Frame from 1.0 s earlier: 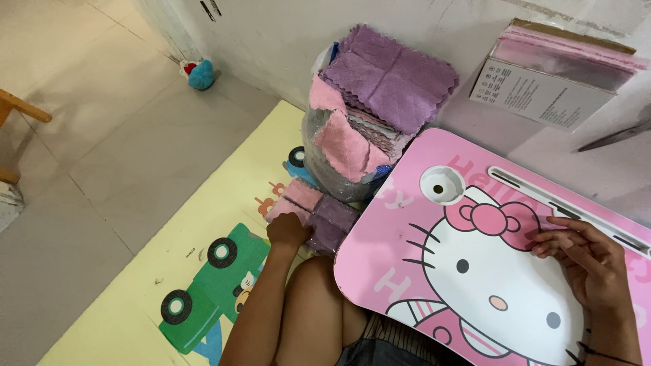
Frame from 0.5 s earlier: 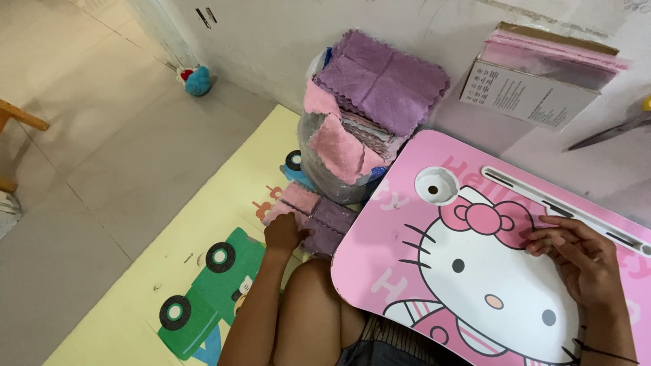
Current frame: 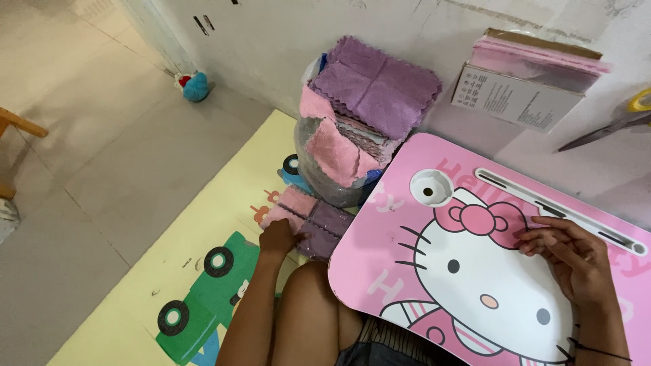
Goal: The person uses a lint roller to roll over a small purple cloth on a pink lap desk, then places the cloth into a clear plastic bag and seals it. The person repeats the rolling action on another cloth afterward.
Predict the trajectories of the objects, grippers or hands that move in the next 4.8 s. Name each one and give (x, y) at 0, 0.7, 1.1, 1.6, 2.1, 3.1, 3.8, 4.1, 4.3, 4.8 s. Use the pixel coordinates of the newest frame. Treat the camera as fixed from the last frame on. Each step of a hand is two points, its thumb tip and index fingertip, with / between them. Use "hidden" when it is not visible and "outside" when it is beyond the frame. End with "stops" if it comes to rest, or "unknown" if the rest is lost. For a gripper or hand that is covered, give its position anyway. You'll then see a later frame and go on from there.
small purple cloth: (375, 86) (375, 86) (378, 80) (424, 184) (532, 277) (530, 286) stops
blue lint roller: hidden outside outside outside outside outside outside outside outside (612, 307)
left hand: (311, 236)/(291, 239) (389, 150)/(388, 123) (394, 119)/(399, 118) (454, 222)/(455, 223) (597, 363)/(589, 332) (508, 241)/(524, 225) (492, 227)/(506, 215) (491, 229)/(504, 212) (492, 229)/(503, 212) (490, 240)/(499, 220)
right hand: (546, 239)/(533, 220) (548, 238)/(535, 218) (552, 237)/(536, 217) (592, 239)/(569, 217) outside (643, 251)/(628, 252) outside outside outside (649, 328)/(641, 326)

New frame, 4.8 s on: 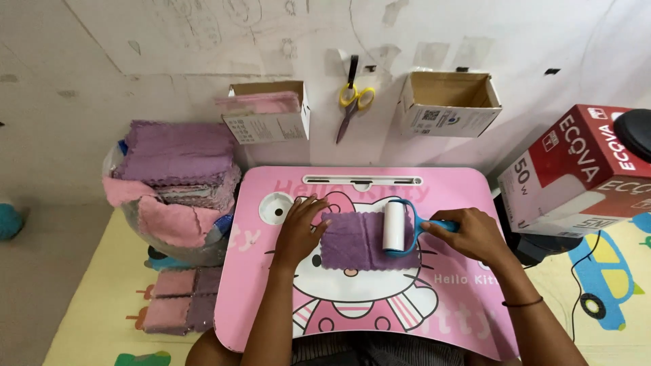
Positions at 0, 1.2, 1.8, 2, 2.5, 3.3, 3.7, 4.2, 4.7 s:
blue lint roller: (409, 226) (344, 224) (422, 224) (433, 225) (387, 246) (407, 245) (440, 247) (377, 250) (339, 251)
left hand: (329, 223)/(328, 205) (308, 212)/(317, 195) (325, 220)/(327, 214) (325, 220)/(327, 214) (314, 210)/(324, 208) (323, 220)/(325, 214) (325, 219)/(325, 216) (309, 210)/(321, 204) (315, 213)/(324, 208)
right hand: (425, 227)/(426, 228) (357, 218)/(357, 221) (442, 221)/(440, 226) (449, 221)/(449, 225) (403, 243)/(405, 245) (423, 242)/(426, 247) (454, 242)/(462, 250) (392, 248)/(396, 249) (353, 248)/(357, 247)

